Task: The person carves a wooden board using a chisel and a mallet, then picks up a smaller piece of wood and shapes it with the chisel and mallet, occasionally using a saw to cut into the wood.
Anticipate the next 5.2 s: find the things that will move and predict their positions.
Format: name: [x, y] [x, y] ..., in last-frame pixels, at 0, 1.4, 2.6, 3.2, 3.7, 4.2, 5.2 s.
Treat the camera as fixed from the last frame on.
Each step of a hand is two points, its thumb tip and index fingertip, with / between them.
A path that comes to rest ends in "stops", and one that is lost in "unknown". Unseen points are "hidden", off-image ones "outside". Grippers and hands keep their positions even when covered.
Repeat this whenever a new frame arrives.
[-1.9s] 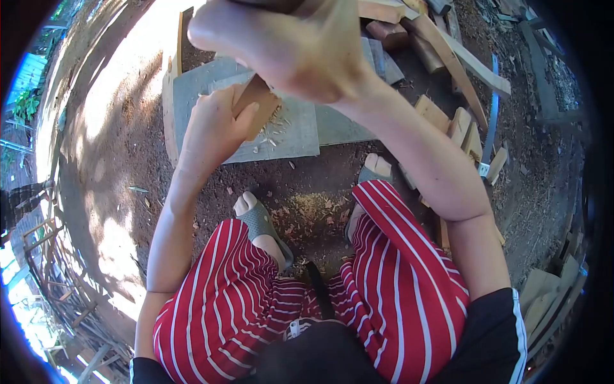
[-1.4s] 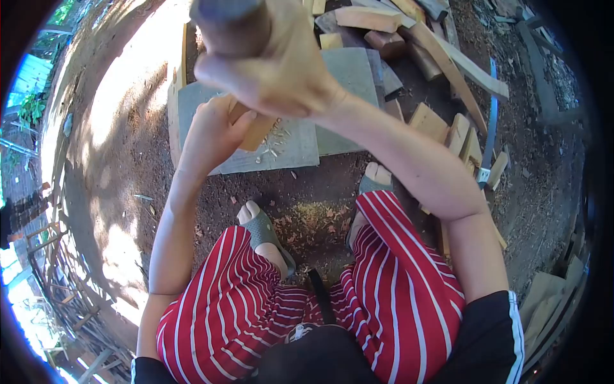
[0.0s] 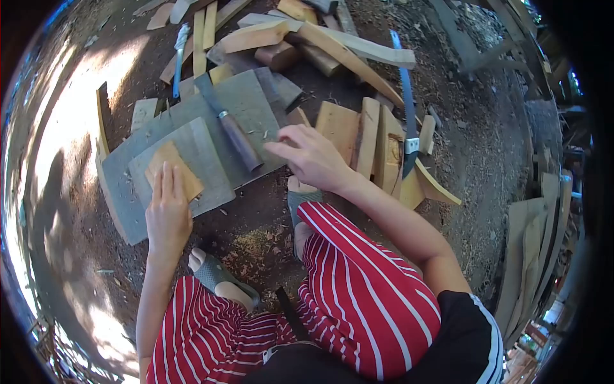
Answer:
small light-brown wooden board: [175, 173] [156, 181] [141, 169] [131, 186] [147, 166] [141, 175] [156, 181]
small saw with cloth-wrapped handle: [179, 60] [179, 60] [171, 64] [140, 118] [183, 183] [160, 167] [214, 182]
left hand: [176, 204]/[174, 167] [155, 161]/[136, 155] [148, 163]/[133, 156] [137, 185]/[132, 175] [155, 171]/[151, 165] [141, 164]/[136, 162] [150, 176]/[136, 156]
right hand: [293, 158]/[273, 147] [407, 155]/[414, 157] [176, 36]/[173, 38] [181, 158]/[192, 150] [204, 220]/[199, 198] [195, 208]/[189, 192] [237, 195]/[233, 174]

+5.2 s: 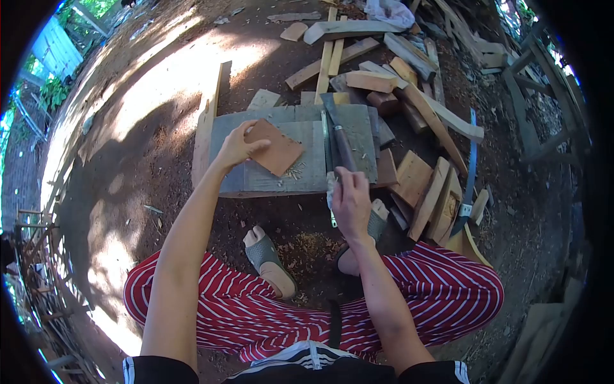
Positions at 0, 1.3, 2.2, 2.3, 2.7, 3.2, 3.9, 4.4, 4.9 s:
small light-brown wooden board: [274, 148] [280, 155] [279, 160] [279, 158] [271, 155] stops
wide chisel with wooden handle: [340, 132] [340, 132] [377, 135] [374, 128] [304, 100] [288, 96] [281, 90] [290, 79] [271, 93]
left hand: [269, 143]/[259, 125] [251, 158]/[247, 146] [297, 181]/[278, 143] [296, 180]/[275, 138] [285, 184]/[277, 133] [282, 183]/[277, 132] [304, 66]/[298, 74] [322, 68]/[315, 76] [287, 59]/[285, 71]
right hand: [336, 185]/[341, 168] [343, 174]/[357, 148] [380, 121]/[387, 119] [371, 111]/[378, 112] [277, 81]/[287, 87] [260, 90]/[269, 90] [301, 117]/[307, 95] [374, 126]/[375, 134] [373, 130]/[376, 133]

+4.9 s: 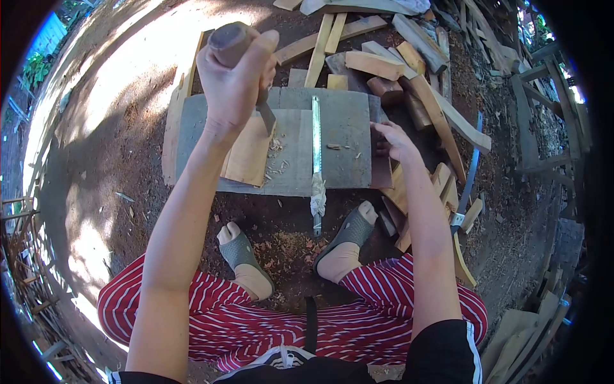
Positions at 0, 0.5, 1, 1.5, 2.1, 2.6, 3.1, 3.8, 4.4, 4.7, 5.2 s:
wide chisel with wooden handle: [249, 77] [258, 66] [246, 78] [210, 99] [210, 108] [227, 73] [214, 79] [225, 90] [230, 94] stops
dark wooden block mallet: [376, 117] [378, 114] [387, 115] [339, 160] [343, 158] [345, 161] stops
left hand: [271, 35]/[268, 52] [291, 46]/[283, 59] [264, 34]/[260, 49] [162, 64]/[165, 78] [156, 86]/[162, 94] [200, 54]/[186, 39] [186, 52]/[177, 50] [205, 60]/[193, 57] [214, 44]/[212, 55] [214, 36]/[218, 57] [219, 36]/[220, 59]
right hand: [372, 123]/[373, 125] [373, 132]/[390, 127] [392, 115]/[377, 121] [339, 159]/[340, 163] [345, 160]/[340, 167] [346, 162]/[341, 167] stops

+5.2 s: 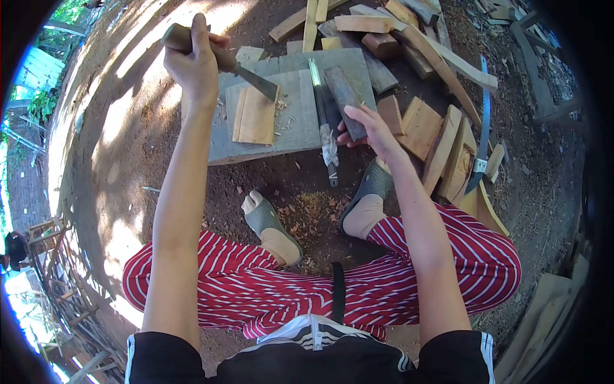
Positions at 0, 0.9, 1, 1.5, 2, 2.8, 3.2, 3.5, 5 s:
wide chisel with wooden handle: [228, 63] [232, 61] [232, 61] [233, 62] [232, 58] [248, 37] [257, 38] [270, 36] [215, 71]
dark wooden block mallet: [345, 103] [346, 103] [346, 103] [346, 104] [346, 74] outside outside outside [312, 98]
left hand: [203, 16]/[209, 35] [207, 10]/[217, 34] [207, 10]/[218, 34] [214, 12]/[217, 36] [229, 19]/[222, 30] [272, 22]/[252, 16] [290, 26]/[263, 22] [301, 29]/[280, 20] [190, 35]/[188, 47]
right hand: [350, 108]/[346, 115] [349, 107]/[345, 115] [349, 106]/[345, 114] [348, 107]/[345, 114] [342, 82]/[346, 84] [220, 20]/outside [233, 6]/outside [267, 2]/outside [314, 121]/[331, 88]

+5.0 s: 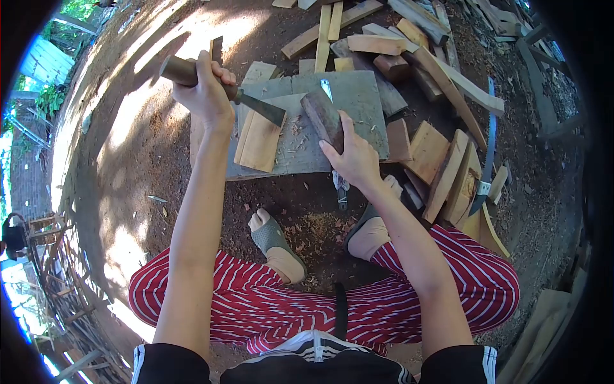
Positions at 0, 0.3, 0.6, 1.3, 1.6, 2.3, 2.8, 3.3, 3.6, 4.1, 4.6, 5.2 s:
wide chisel with wooden handle: [231, 92] [235, 89] [235, 89] [245, 79] [249, 78] [251, 83] [218, 122] [225, 112] [229, 107] [230, 104] [232, 98] [241, 99]
dark wooden block mallet: [324, 122] [324, 121] [324, 121] [324, 3] [292, 9] [224, 31] [327, 120] [325, 125] [326, 125] [326, 125] [326, 124] [276, 37]
left hand: [207, 52]/[204, 65] [213, 49]/[209, 63] [211, 50]/[209, 61] [251, 45]/[239, 53] [258, 48]/[247, 50] [264, 56]/[247, 44] [185, 115]/[183, 121] [199, 76]/[198, 91] [206, 72]/[207, 85] [209, 69]/[206, 80] [215, 61]/[201, 65] [236, 60]/[215, 62]

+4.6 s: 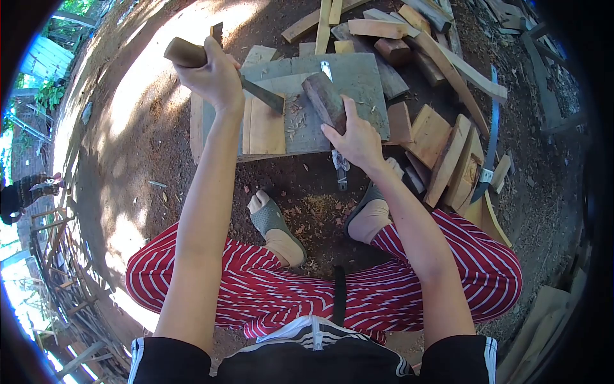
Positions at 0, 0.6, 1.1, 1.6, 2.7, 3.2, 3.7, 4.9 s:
wide chisel with wooden handle: [230, 76] [239, 76] [250, 95] [238, 77] [225, 74] [225, 77] [229, 75] [244, 64]
dark wooden block mallet: [325, 104] outside [133, 25] outside [324, 92] [325, 92] [328, 89] [332, 73]
left hand: [213, 40]/[199, 45] [234, 38]/[212, 41] [261, 44]/[225, 41] [240, 46]/[216, 47] [200, 44]/[190, 52] [199, 49]/[190, 57] [206, 45]/[197, 53] [251, 31]/[231, 32]
right hand: [325, 129]/[345, 98] outside [175, 56]/outside [252, 44]/outside [330, 118]/[347, 93] [331, 117]/[349, 94] [330, 113]/[352, 90] [328, 92]/[349, 75]

